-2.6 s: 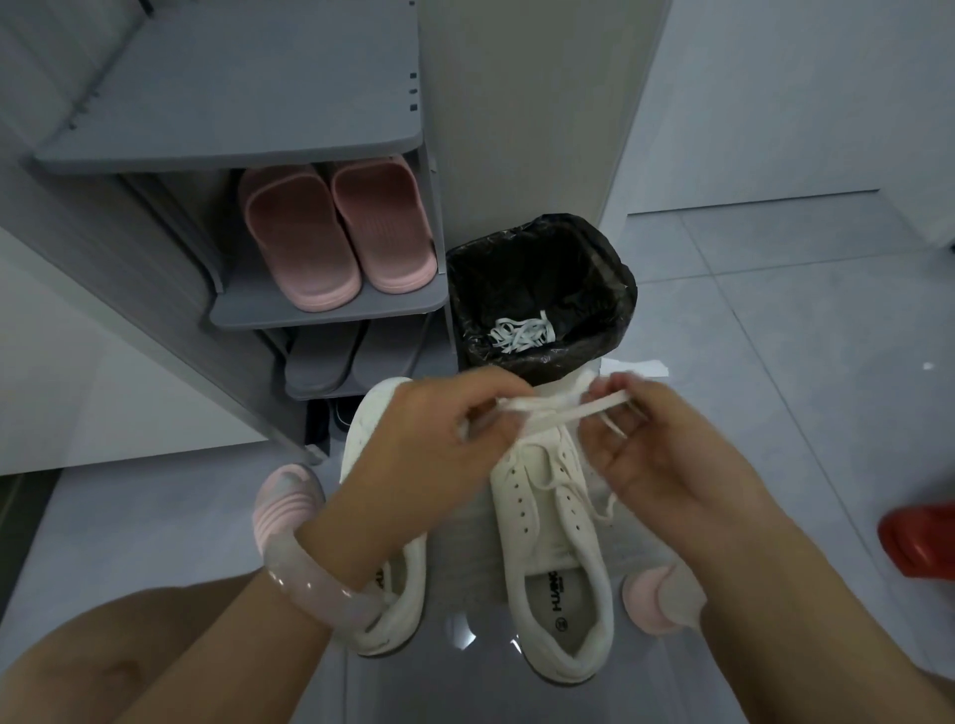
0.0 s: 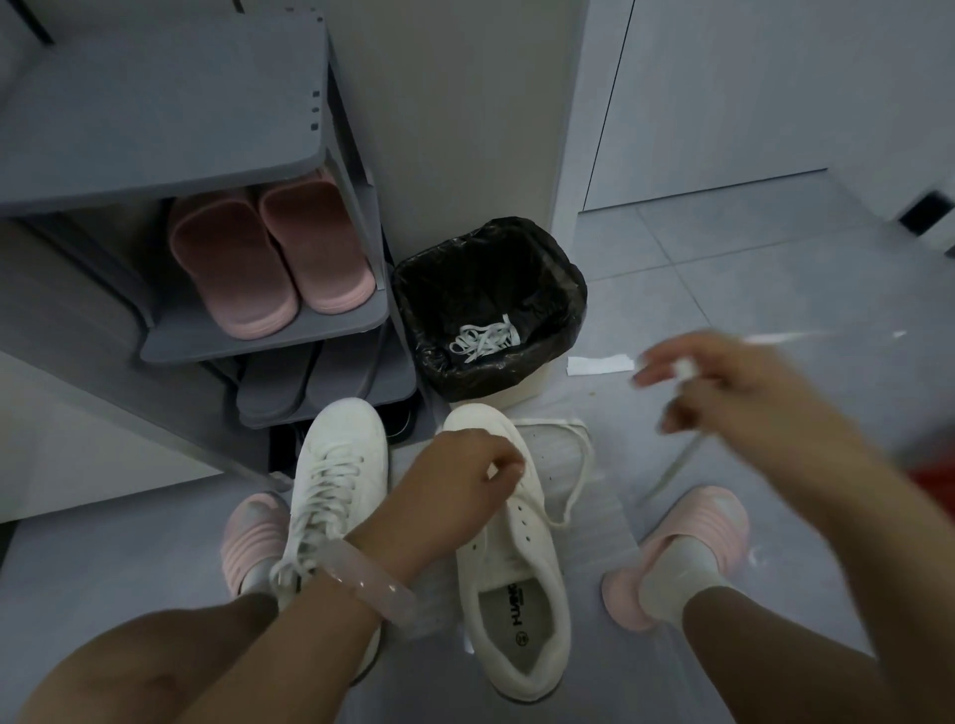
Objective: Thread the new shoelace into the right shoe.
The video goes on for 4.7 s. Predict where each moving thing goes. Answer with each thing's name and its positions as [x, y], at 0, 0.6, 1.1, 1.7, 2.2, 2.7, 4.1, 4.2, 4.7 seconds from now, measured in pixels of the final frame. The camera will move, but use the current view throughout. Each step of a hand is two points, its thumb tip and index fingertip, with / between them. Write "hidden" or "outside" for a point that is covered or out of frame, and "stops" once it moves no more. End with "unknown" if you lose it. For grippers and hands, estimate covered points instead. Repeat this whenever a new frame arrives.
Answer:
white flat shoelace: [575, 448] [537, 448] [559, 469] [522, 464] [520, 443] [525, 444] [482, 465] [501, 457] [573, 446]
left hand: [526, 454]/[530, 465] [547, 464]/[555, 486] [522, 422]/[522, 421] [491, 463]/[509, 454] [499, 462]/[510, 450] [490, 459]/[500, 458] [483, 405]/[486, 417] [492, 398]/[478, 395] [533, 494]/[545, 488]
right hand: [683, 382]/[641, 359] [536, 418]/[515, 466] [599, 376]/[590, 380] [541, 457]/[532, 462] [516, 452]/[512, 450] [497, 475]/[510, 497] [464, 430]/[453, 434] [497, 414]/[485, 434] [763, 297]/[706, 287]

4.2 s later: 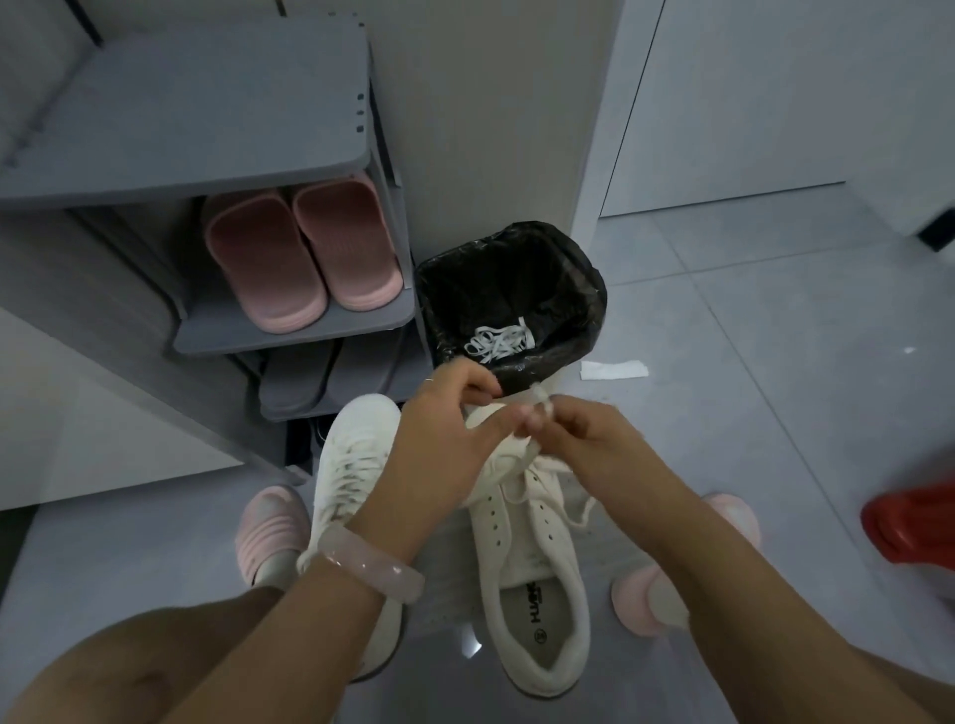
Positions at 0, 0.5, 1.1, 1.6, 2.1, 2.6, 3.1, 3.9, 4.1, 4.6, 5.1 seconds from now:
white flat shoelace: [530, 455] [597, 448] [494, 473] [505, 446] [497, 449] [499, 439] [531, 523] [577, 535] [594, 554] [497, 454] [506, 384]
left hand: [522, 397]/[509, 394] [554, 495]/[565, 489] [396, 332]/[423, 348] [489, 411]/[503, 421] [484, 418]/[508, 421] [475, 439]/[469, 448] [537, 608]/[561, 520] [513, 494]/[535, 489] [519, 626]/[553, 591] [500, 447]/[513, 446] [527, 558]/[545, 501]
right hand: [526, 414]/[514, 432] [793, 306]/[736, 295] [571, 378]/[534, 404] [498, 399]/[465, 387] [489, 405]/[445, 416] [512, 390]/[474, 393] [583, 289]/[516, 313] [739, 373]/[659, 380] [746, 317]/[769, 318] [491, 483]/[481, 466] [488, 395]/[498, 439]

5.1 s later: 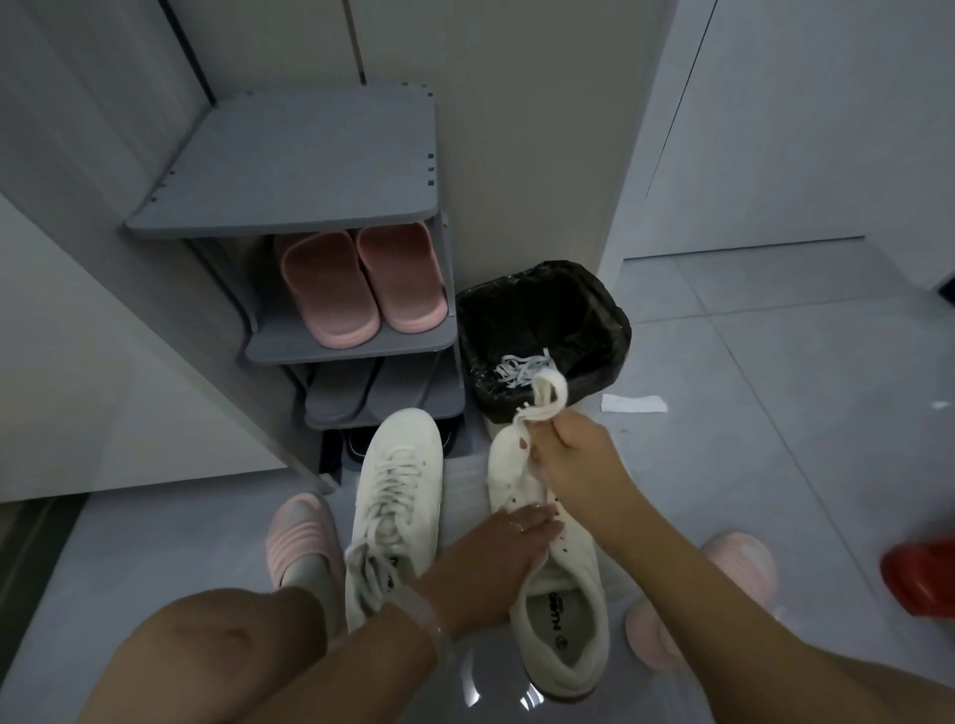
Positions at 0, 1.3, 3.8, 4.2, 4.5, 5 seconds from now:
white flat shoelace: [543, 403] [575, 482] [560, 504] [574, 479] [563, 471] [562, 391]
left hand: [550, 568]/[569, 517] [617, 428]/[624, 430] [550, 517]/[559, 498] [575, 469]/[560, 473] [568, 479]/[566, 484] [552, 382]/[551, 415]
right hand: [526, 412]/[534, 450] [502, 531]/[510, 545] [570, 486]/[549, 493] [578, 460]/[556, 474] [566, 444]/[542, 455] [508, 445]/[501, 436]

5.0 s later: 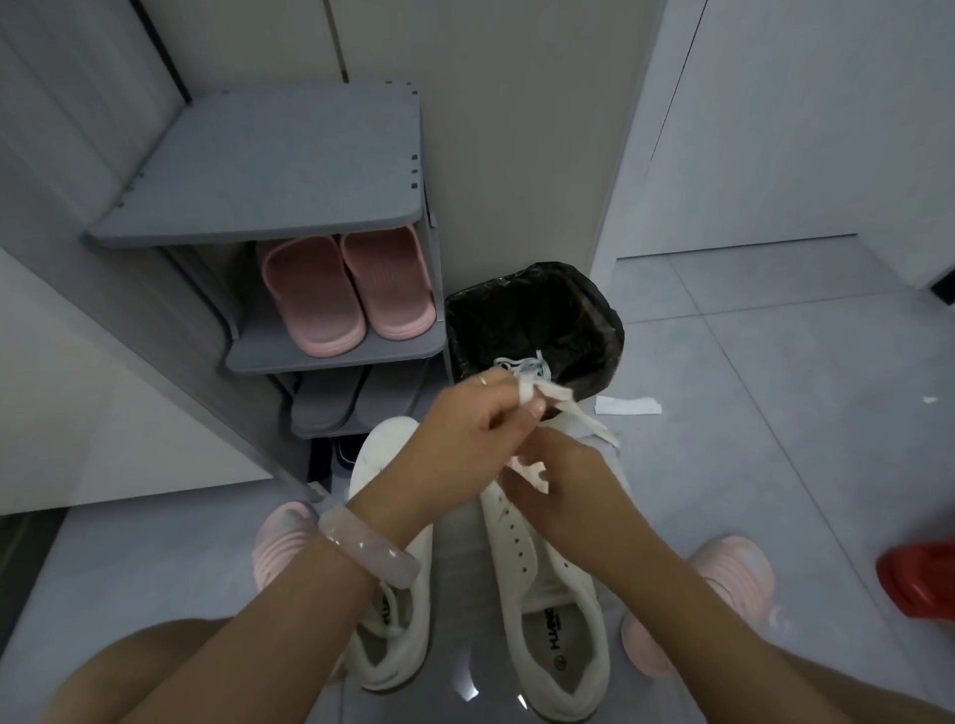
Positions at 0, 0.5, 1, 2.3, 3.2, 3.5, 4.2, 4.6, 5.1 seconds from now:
white flat shoelace: [552, 403] [524, 409] [583, 448] [507, 478] [482, 482] [481, 478] [474, 485] [518, 493] [492, 483]
white sneaker with open eyelets: [546, 570] [546, 570] [546, 570] [533, 576] [517, 571] stops
left hand: [541, 396]/[542, 428] [388, 324]/[403, 354] [584, 475]/[588, 502] [542, 554]/[521, 564] [529, 501]/[552, 497] [536, 503]/[556, 499] [445, 412]/[449, 430] [513, 484]/[508, 504] [499, 505]/[504, 513]
right hand: [497, 459]/[490, 449] [649, 325]/[621, 331] [626, 338]/[612, 326] [562, 491]/[565, 491] [558, 509]/[543, 501] [550, 498]/[557, 508] [519, 526]/[529, 472] [518, 525]/[555, 449] [547, 449]/[537, 448]

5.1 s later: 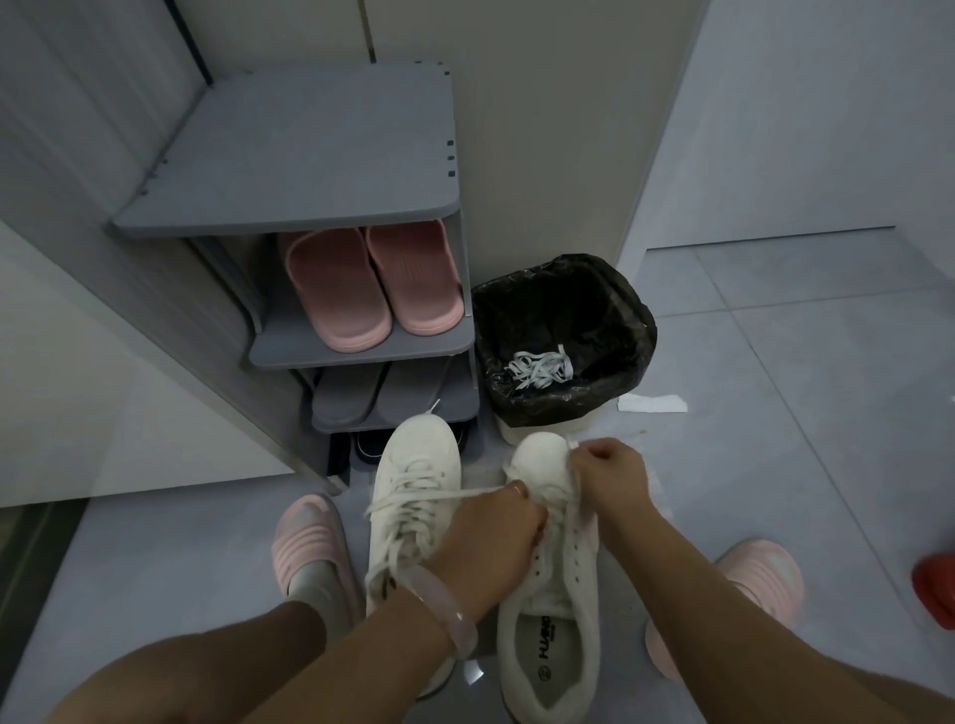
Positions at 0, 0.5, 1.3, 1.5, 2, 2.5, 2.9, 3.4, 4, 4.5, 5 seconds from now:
white flat shoelace: [522, 487] [548, 490] [537, 496] [493, 490] [542, 495] [513, 495] [564, 463] [609, 508] [609, 399] [620, 384] [638, 389]
left hand: [532, 511]/[535, 518] [510, 497]/[499, 519] [523, 432]/[528, 462] [449, 388]/[455, 415] [533, 497]/[536, 486] [498, 487]/[486, 510] [545, 427]/[564, 405] [515, 458]/[509, 464] [486, 448]/[485, 479] [517, 475]/[496, 482] [488, 479]/[474, 494]
right hand: [580, 452]/[569, 451] [671, 434]/[640, 446] [543, 561]/[558, 465] [542, 559]/[559, 463] [547, 567]/[586, 449] [540, 560]/[575, 452] [578, 453]/[584, 460] [716, 464]/[715, 447] [723, 345]/[708, 358] [759, 337]/[765, 332] [805, 357]/[804, 350]

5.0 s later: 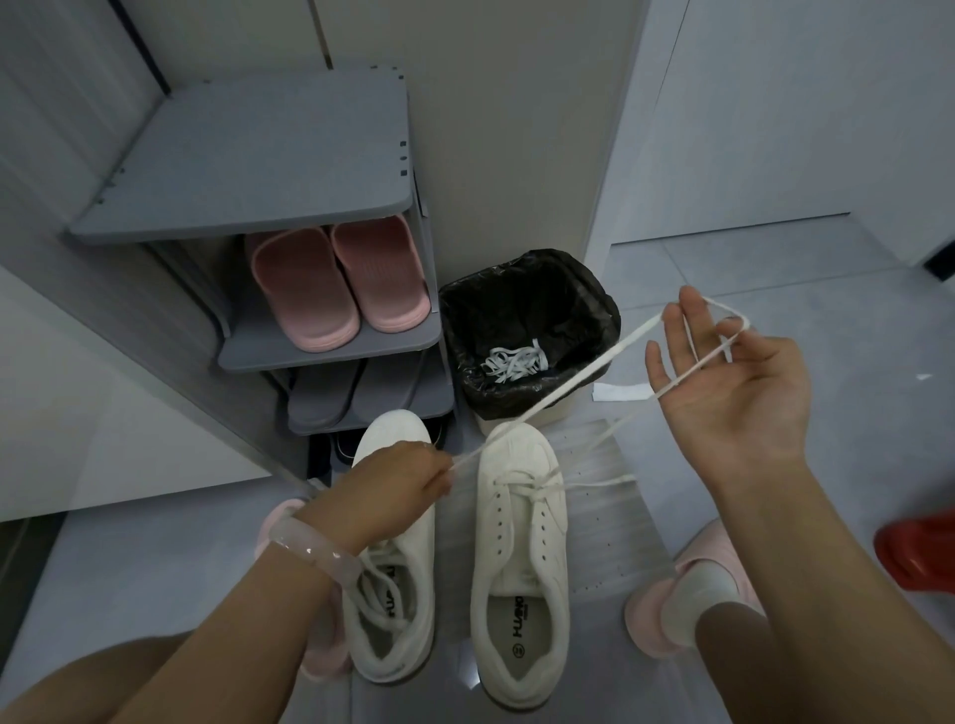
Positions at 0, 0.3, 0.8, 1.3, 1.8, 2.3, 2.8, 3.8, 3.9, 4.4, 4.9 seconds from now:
white flat shoelace: [589, 370] [582, 382] [536, 473] [544, 457] [551, 455] [567, 466] [542, 477] [508, 484] [500, 487] [557, 497] [557, 510]
left hand: [455, 466]/[444, 482] [451, 459]/[445, 477] [479, 485]/[479, 492] [491, 485]/[486, 499] [502, 486]/[485, 505] [503, 496]/[486, 468] [515, 501]/[492, 475] [504, 496]/[501, 462] [504, 495]/[491, 485] [503, 495]/[490, 478] [504, 490]/[520, 484]
right hand: [734, 330]/[731, 324] [697, 330]/[689, 317] [568, 464]/[561, 467] [526, 494]/[500, 489] [508, 497]/[495, 480] [678, 393]/[678, 387] [514, 488]/[516, 468] [515, 484]/[509, 467] [511, 482]/[507, 468] [602, 485]/[622, 504] [601, 521]/[620, 534]

